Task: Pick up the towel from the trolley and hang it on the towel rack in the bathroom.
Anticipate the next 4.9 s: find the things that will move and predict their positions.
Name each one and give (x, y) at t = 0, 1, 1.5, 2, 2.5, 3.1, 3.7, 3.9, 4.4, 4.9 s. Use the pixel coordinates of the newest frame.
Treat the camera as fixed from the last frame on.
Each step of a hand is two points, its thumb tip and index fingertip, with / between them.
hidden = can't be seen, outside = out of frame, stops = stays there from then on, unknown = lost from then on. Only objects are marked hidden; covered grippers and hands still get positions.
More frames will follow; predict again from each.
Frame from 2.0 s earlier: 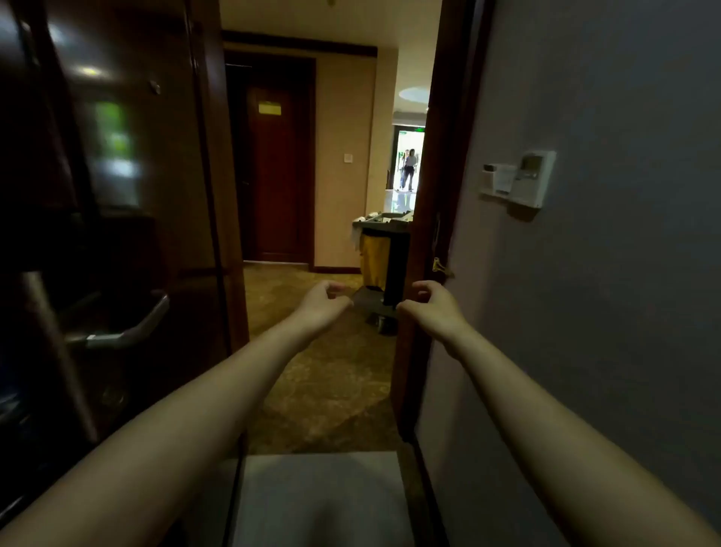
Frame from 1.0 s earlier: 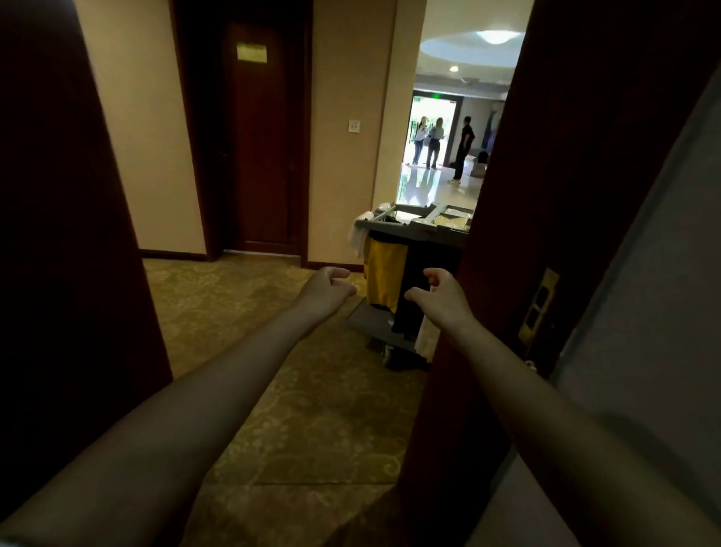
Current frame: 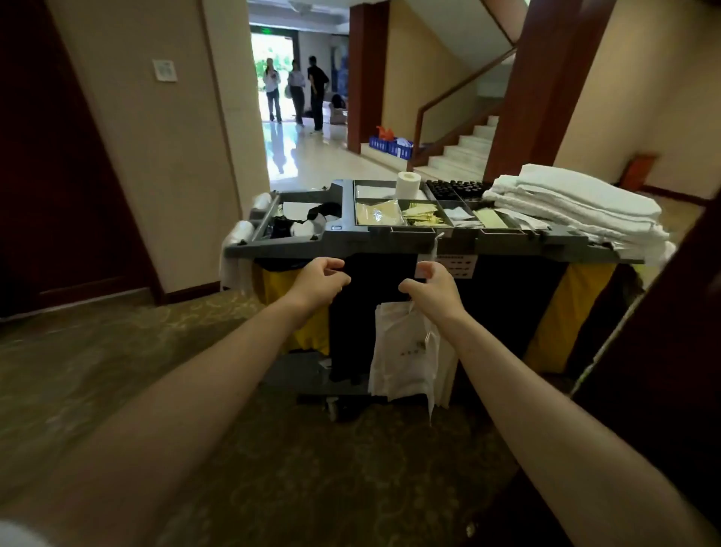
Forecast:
white hand towel with red flower logo: (588, 188) (588, 188) (588, 188) (585, 193) (593, 195) (591, 196) (570, 192) (590, 212) (575, 299) (553, 328)
white hand towel with red flower logo: (586, 204) (586, 204) (586, 204) (586, 204) (601, 201) (601, 204) (590, 248) (586, 266) (573, 319) (520, 358)
left hand: (346, 277)/(343, 263) (491, 188)/(494, 186) (520, 178)/(520, 177) (518, 178)/(511, 178) (527, 160)/(535, 167) (524, 162)/(531, 168) (555, 166)/(553, 159) (577, 165)/(564, 172) (601, 198)/(598, 210) (565, 226)/(566, 233)
right hand: (398, 283)/(415, 264) (515, 192)/(531, 189) (538, 181)/(551, 175) (525, 192)/(532, 177) (549, 169)/(545, 175) (546, 185)/(540, 181) (574, 168)/(575, 174) (594, 168)/(599, 175) (607, 205)/(608, 212) (551, 245)/(557, 250)

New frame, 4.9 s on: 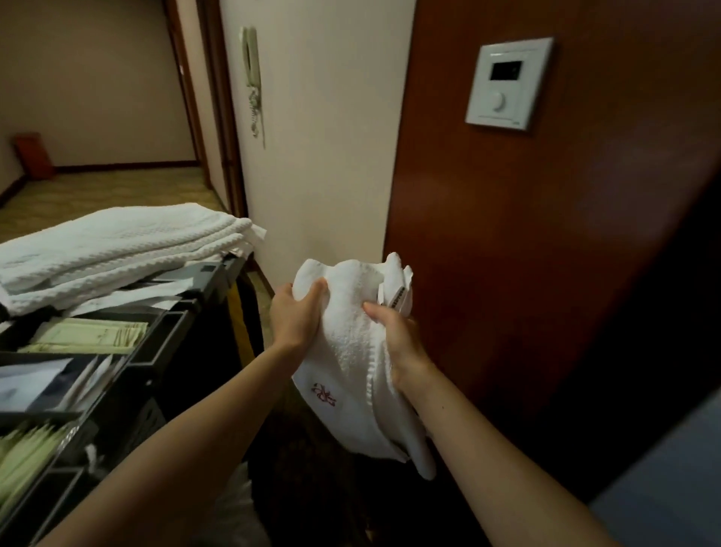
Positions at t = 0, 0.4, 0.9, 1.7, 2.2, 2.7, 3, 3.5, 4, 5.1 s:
white hand towel with red flower logo: (347, 361) (444, 528) outside outside outside outside outside outside outside (717, 196)
white hand towel with red flower logo: (400, 417) outside outside outside outside outside outside hidden hidden outside
left hand: (320, 278)/(310, 282) (464, 405)/(446, 398) outside outside outside outside outside outside outside outside
right hand: (361, 311)/(356, 309) (533, 489)/(520, 472) outside outside outside outside outside outside outside outside

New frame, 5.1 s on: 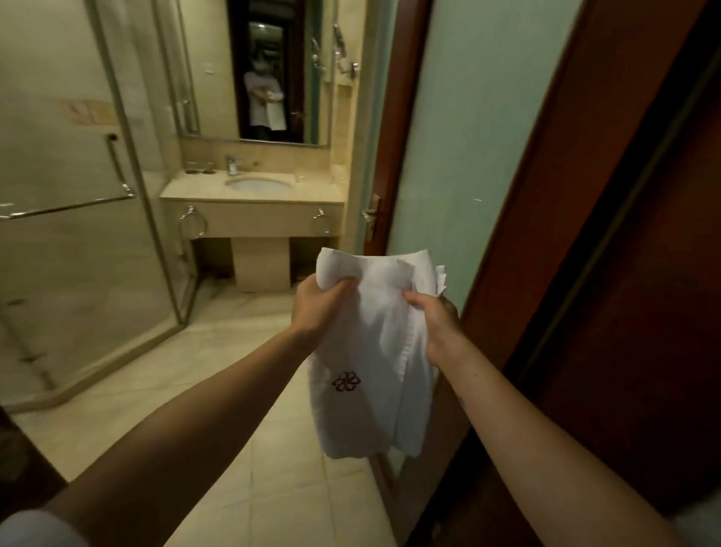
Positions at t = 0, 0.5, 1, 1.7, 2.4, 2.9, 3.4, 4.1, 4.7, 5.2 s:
white hand towel with red flower logo: (366, 355) (287, 256) (252, 204) (227, 175) (199, 162) (196, 177) (196, 178) (195, 149) (202, 160) (197, 164)
white hand towel with red flower logo: (415, 400) (321, 285) (281, 223) (251, 190) (220, 177) (219, 198) (218, 199) (203, 190) stops
left hand: (351, 280)/(348, 281) (274, 198)/(273, 202) (238, 160)/(235, 163) (211, 141)/(209, 143) (186, 137)/(183, 139) (183, 157)/(182, 158) (185, 159)/(184, 157) (183, 138)/(190, 139) (184, 138)/(184, 139) (178, 151)/(175, 149)
right hand: (398, 296)/(401, 292) (305, 210)/(306, 208) (262, 169)/(263, 167) (231, 150)/(230, 150) (203, 145)/(202, 146) (199, 164)/(199, 166) (198, 165)/(208, 163) (195, 142)/(192, 149) (203, 139)/(204, 139) (196, 146)/(196, 148)

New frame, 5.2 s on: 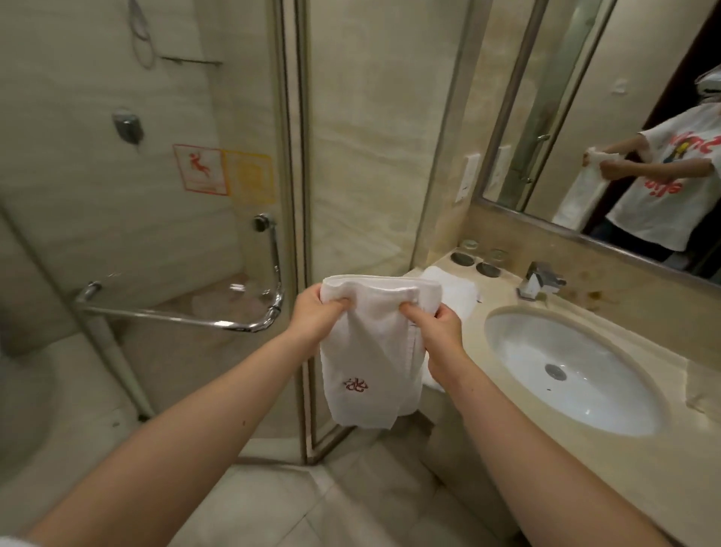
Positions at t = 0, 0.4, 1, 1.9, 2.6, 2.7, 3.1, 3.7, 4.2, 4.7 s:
white hand towel with red flower logo: (372, 350) (281, 392) (198, 338) (211, 353) (214, 375) (216, 376) (211, 364) (207, 373) (178, 360) (156, 352)
left hand: (346, 302)/(347, 292) (234, 328)/(235, 325) (138, 286)/(131, 292) (149, 285)/(150, 278) (166, 297)/(173, 306) (166, 298)/(167, 309) (160, 298)/(156, 307) (145, 346)/(167, 309) (110, 327)/(131, 304) (89, 318)/(104, 293)
right hand: (401, 302)/(407, 300) (300, 324)/(307, 316) (201, 293)/(206, 301) (178, 305)/(187, 285) (186, 302)/(194, 320) (187, 302)/(196, 322) (182, 303)/(187, 318) (182, 344)/(187, 309) (149, 330)/(158, 309) (120, 322)/(130, 302)

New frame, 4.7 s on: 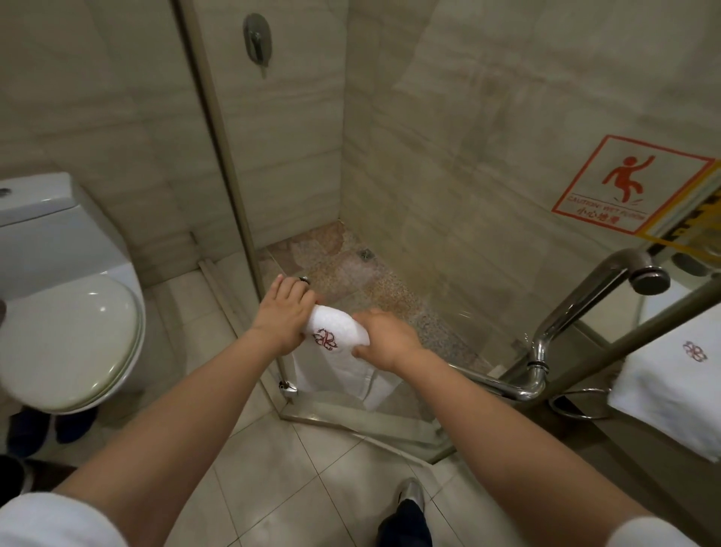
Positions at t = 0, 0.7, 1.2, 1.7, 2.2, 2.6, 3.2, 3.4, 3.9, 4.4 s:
white hand towel with red flower logo: (336, 352) (318, 340) stops
white hand towel with red flower logo: (679, 367) (679, 367) (679, 367) (679, 367) (679, 367) (660, 359) (667, 359) (683, 362) outside outside
left hand: (304, 330)/(313, 296) (428, 340)/(440, 327) (655, 402)/(673, 400) outside (710, 339)/(711, 333) (668, 318)/(647, 302) (683, 316)/(675, 316) (715, 309)/(694, 309) outside outside
right hand: (352, 347)/(350, 316) (476, 350)/(468, 334) outside/(720, 401) outside outside outside outside/(709, 330) outside outside outside

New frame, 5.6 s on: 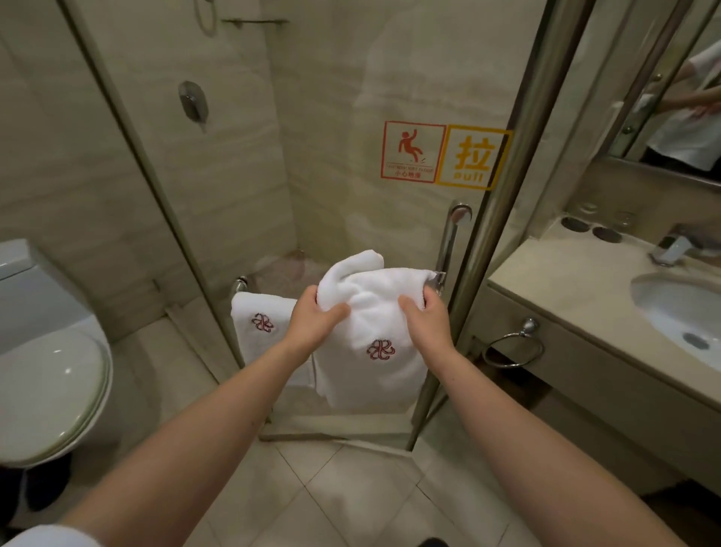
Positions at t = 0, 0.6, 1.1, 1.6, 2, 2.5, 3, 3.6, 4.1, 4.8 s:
white hand towel with red flower logo: (374, 336) (372, 324) (370, 338) (366, 332) (369, 340) (370, 338) (371, 341) (369, 350) (366, 351) (373, 356)
left hand: (345, 308)/(332, 297) (346, 297)/(346, 285) (351, 303)/(349, 292) (351, 302)/(349, 294) (350, 305)/(337, 290) (340, 312)/(352, 299) (346, 304)/(357, 295) (348, 306)/(347, 303) (350, 307)/(343, 310) (344, 336)/(362, 309)
right hand: (404, 299)/(400, 288) (407, 294)/(412, 301) (401, 302)/(407, 302) (383, 306)/(376, 292) (384, 305)/(374, 295) (384, 304)/(373, 297) (386, 311)/(373, 299) (383, 317)/(374, 310) (379, 334)/(377, 317) (405, 339)/(398, 321)

